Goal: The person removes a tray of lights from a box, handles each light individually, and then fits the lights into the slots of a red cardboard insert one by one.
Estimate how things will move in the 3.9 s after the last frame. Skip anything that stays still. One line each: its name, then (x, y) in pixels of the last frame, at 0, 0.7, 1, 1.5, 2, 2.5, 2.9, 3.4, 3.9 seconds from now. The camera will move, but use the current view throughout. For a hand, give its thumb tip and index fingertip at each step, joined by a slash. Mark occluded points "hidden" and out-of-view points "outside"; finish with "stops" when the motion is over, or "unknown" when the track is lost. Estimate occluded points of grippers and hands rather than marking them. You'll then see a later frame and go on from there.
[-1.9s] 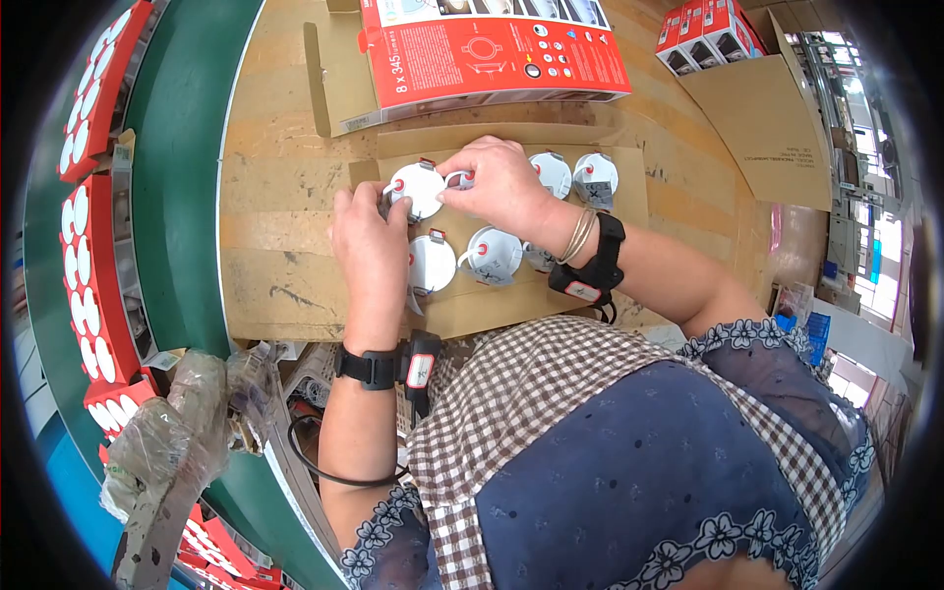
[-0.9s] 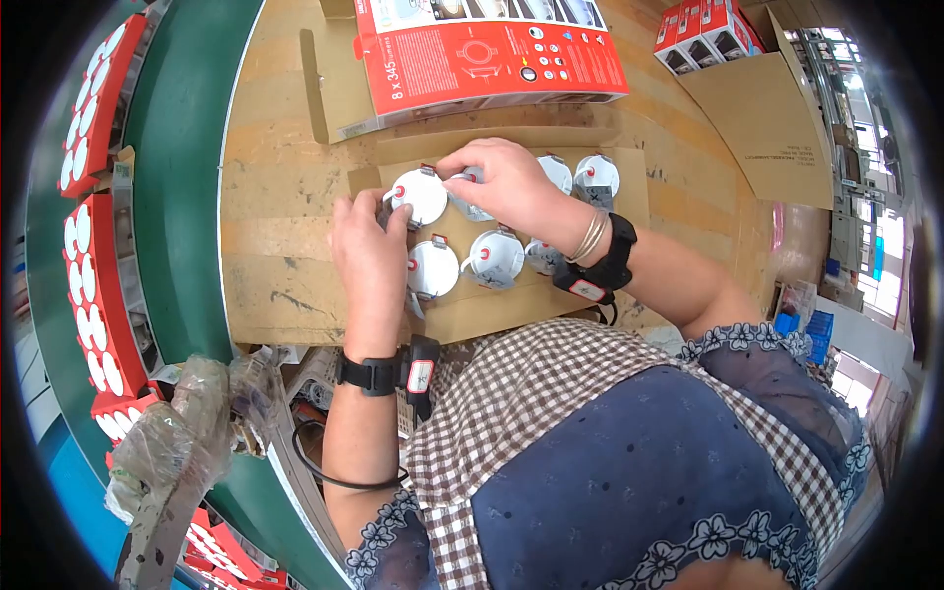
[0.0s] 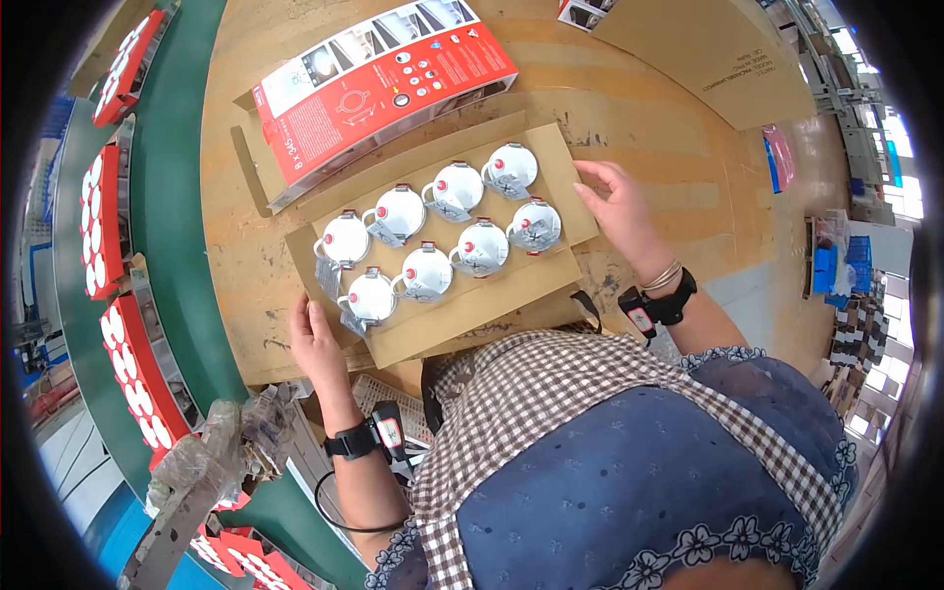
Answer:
red and brown cardboard tray with eight lights: (440, 236) (440, 241) (424, 237) (442, 246) (445, 248) (458, 243) (488, 269) (474, 188) (479, 185)
left hand: (310, 302)/(305, 293) (329, 309)/(330, 316) (305, 298)/(275, 281) (327, 311)/(314, 299) (335, 308)/(315, 289) (401, 317)/(333, 286) (436, 384)/(371, 317) (315, 184)/(330, 226) (356, 210)/(323, 185)
right hand: (578, 187)/(579, 166) (541, 171)/(542, 140) (423, 223)/(413, 197) (558, 185)/(561, 145) (605, 274)/(577, 230) (570, 268)/(557, 247) (605, 270)/(602, 261) (584, 105)/(581, 98) (578, 105)/(584, 76)

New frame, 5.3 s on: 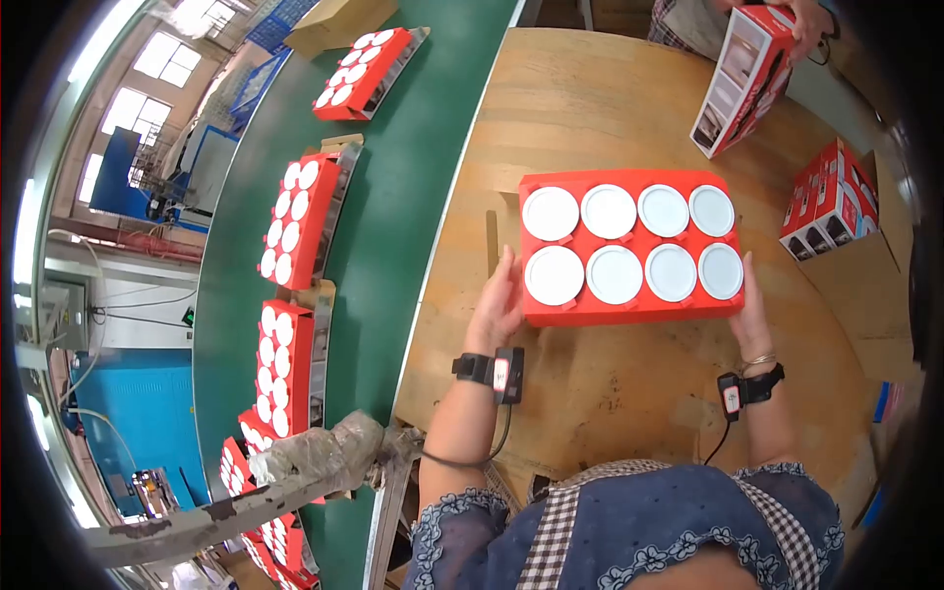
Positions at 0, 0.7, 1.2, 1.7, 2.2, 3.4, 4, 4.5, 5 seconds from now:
red and brown cardboard tray with eight lights: (634, 245) (536, 217) (517, 210) (393, 205) (373, 193) (366, 179) stops
red printed product box: hidden (412, 246) (406, 266) (339, 292) (340, 272) (368, 267) stops
left hand: (510, 247)/(543, 246) (428, 269)/(446, 256) (425, 257)/(437, 247) (346, 282)/(358, 272) (345, 263)/(355, 253) unknown
right hand: (749, 255)/(720, 247) (694, 241)/(668, 230) (602, 175)/(601, 167) (463, 146)/(477, 126) (436, 211)/(434, 189) (795, 401)/(789, 384) (806, 358)/(799, 344) (788, 352)/(779, 339) (765, 335)/(755, 323)

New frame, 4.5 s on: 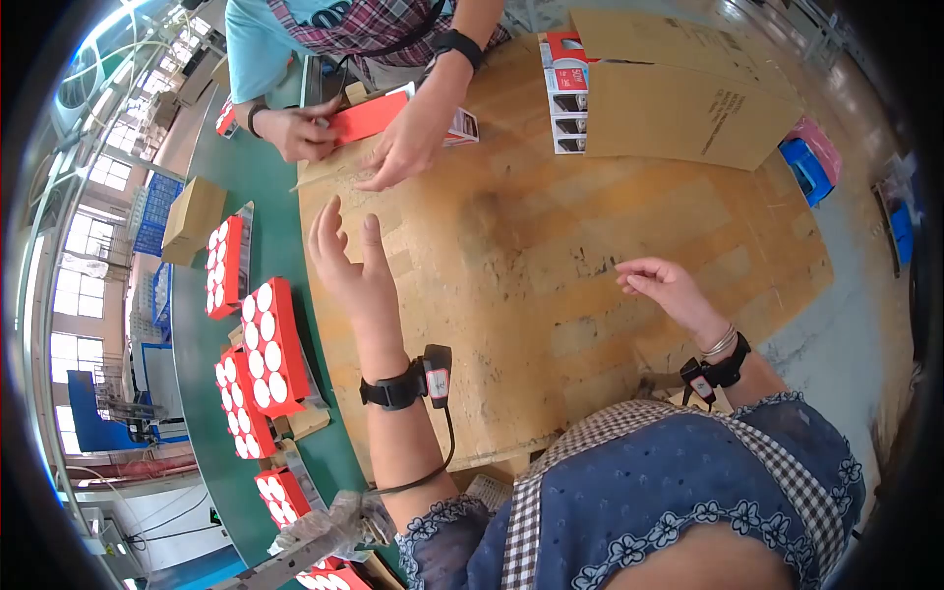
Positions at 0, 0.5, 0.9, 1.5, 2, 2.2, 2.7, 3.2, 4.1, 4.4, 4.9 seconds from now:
red printed product box: (398, 118) (398, 118) (398, 118) (398, 118) (398, 118) (398, 118) (398, 118) (440, 292) (390, 299) (401, 296) (440, 281)
left hand: (369, 215)/(336, 197) (385, 303)/(381, 291) (395, 290)/(400, 283) (405, 229)/(417, 229) (385, 298)/(377, 291) (373, 331)/(371, 320) (386, 356)/(380, 340) (373, 324)/(368, 319) (410, 335)/(415, 328) (402, 332)/(405, 326) (411, 311)/(410, 316)
right hand: (631, 278)/(618, 270) (592, 282)/(581, 275) (581, 280)/(571, 274) (572, 253)/(565, 247) (576, 228)/(570, 223) (550, 211)/(557, 192) (539, 222)/(549, 209) (574, 258)/(577, 246) (579, 255)/(584, 247) (580, 244)/(582, 241) (557, 228)/(556, 244)

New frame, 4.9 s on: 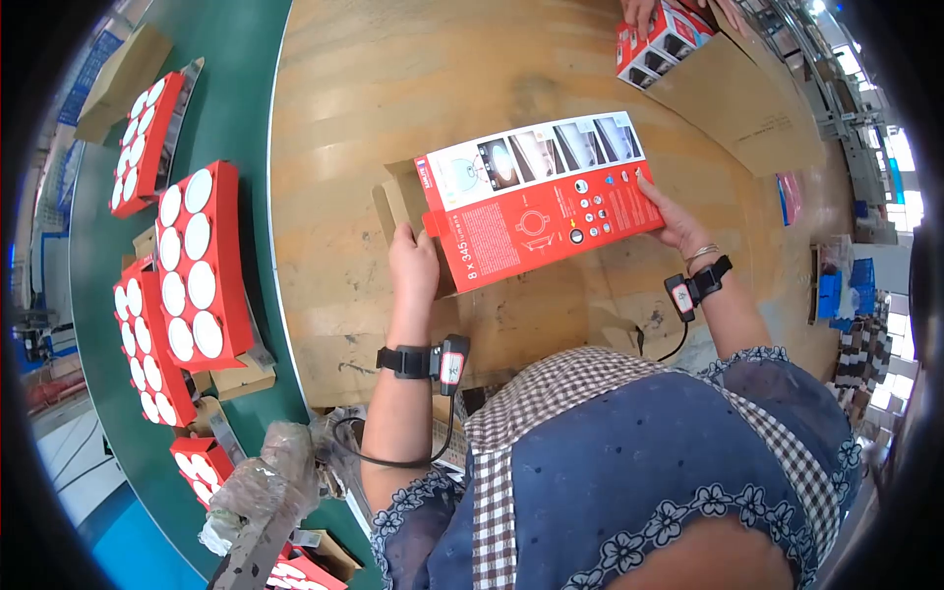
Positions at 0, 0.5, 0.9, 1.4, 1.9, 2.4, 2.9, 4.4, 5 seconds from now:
red printed product box: (543, 199) (644, 221) (638, 223) (620, 221) (660, 223) (661, 224) (658, 211) (653, 193) (650, 192)
red and brown cardboard tray with eight lights: hidden (533, 216) (530, 212) (539, 212) (572, 216) (575, 210) (567, 204) stops
left hand: (427, 227)/(420, 234) (488, 208)/(481, 211) (482, 205)/(474, 207) (509, 208)/(495, 204) (532, 213)/(522, 215) (529, 209)/(522, 211) (516, 200)/(510, 201) (518, 188)/(510, 191) (522, 200)/(516, 197)
right hand: (640, 174)/(619, 188) (719, 229)/(702, 227) (719, 232)/(702, 228) (684, 166)/(688, 136) (561, 141)/(567, 149) (586, 123)/(584, 119) (591, 276)/(580, 263) (597, 284)/(600, 278) (644, 161)/(656, 120)

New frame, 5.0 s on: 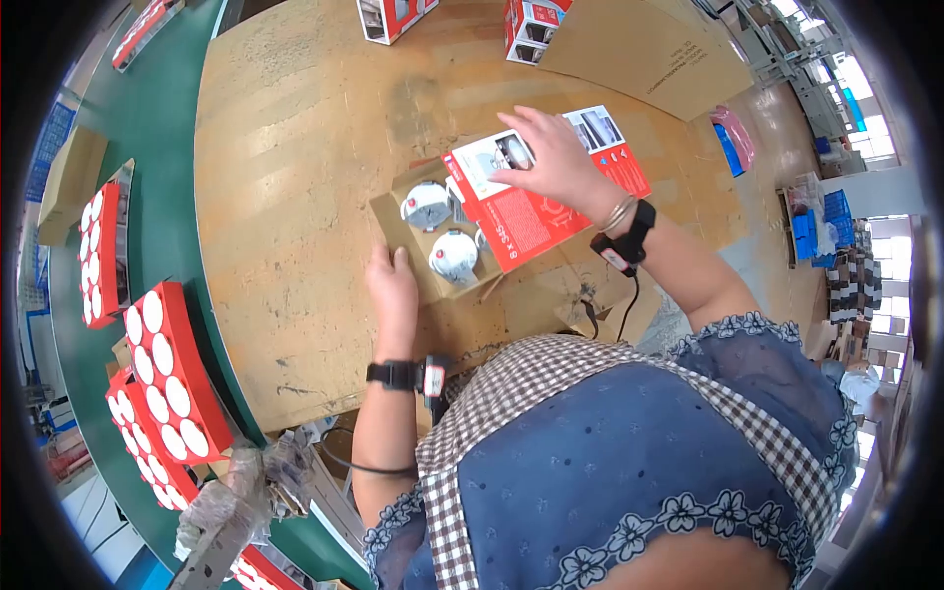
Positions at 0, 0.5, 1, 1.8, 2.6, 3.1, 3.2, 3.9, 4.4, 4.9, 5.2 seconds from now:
red printed product box: (549, 187) (533, 182) (550, 202) (518, 271) (527, 268) (522, 278) (536, 275) (519, 268) (504, 277) (544, 273) (563, 272)
red and brown cardboard tray with eight lights: (445, 232) (433, 232) (435, 229) (422, 278) (429, 288) (421, 309) (428, 306) (416, 297) (418, 293) (462, 287) (478, 296)
left hand: (399, 251)/(395, 248) (389, 266)/(387, 266) (383, 251)/(381, 252) (383, 278)/(376, 279) (390, 296)/(388, 300) (416, 349)/(410, 340) (428, 360)/(422, 343) (423, 344)/(418, 327) (414, 316)/(412, 296) (436, 291)/(434, 281) (451, 299)/(455, 282)
right hand: (496, 174)/(501, 123) (444, 189)/(441, 166) (463, 196)/(451, 167) (467, 300)/(463, 288) (491, 344)/(485, 328) (491, 353)/(491, 342) (503, 356)/(504, 348) (490, 351)/(494, 336) (456, 318)/(464, 306) (471, 231)/(481, 233) (477, 240)/(486, 238)

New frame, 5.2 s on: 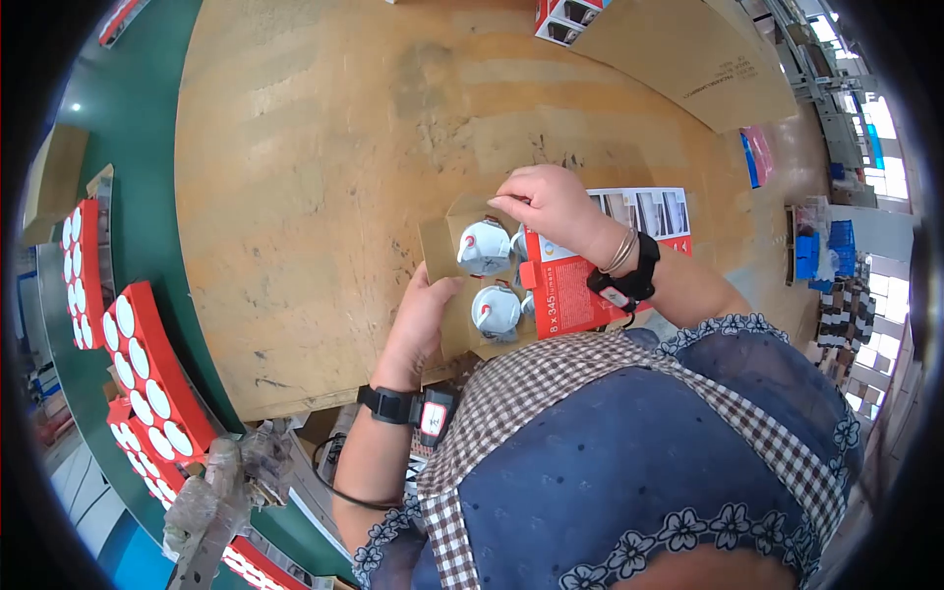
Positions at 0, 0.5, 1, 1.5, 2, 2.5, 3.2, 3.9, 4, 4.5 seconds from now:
red printed product box: (605, 258) (614, 260) (612, 257) (601, 260) (633, 219) (659, 204) stops
red and brown cardboard tray with eight lights: (494, 280) (499, 278) (491, 280) (432, 289) (334, 251) (346, 234) (422, 220) stops
white paper sheet: hidden hidden hidden (466, 279) (352, 238) (360, 223) (247, 279) stops
left hand: (459, 279)/(464, 257) (454, 277)/(464, 268) (452, 271)/(456, 266) (347, 277)/(354, 273) (237, 297)/(243, 294) (297, 251)/(268, 237) (233, 360)/(213, 362) (432, 219)/(438, 196) (459, 221)/(464, 199) (449, 229)/(455, 215)
right hand: (494, 207)/(506, 204) (493, 205)/(502, 203) (488, 212)/(496, 208) (498, 206)/(488, 200) (557, 153)/(544, 144) (437, 181)/(462, 186) (534, 186)/(537, 177) (477, 239)/(462, 224) (478, 251)/(468, 243) (508, 168)/(503, 152)

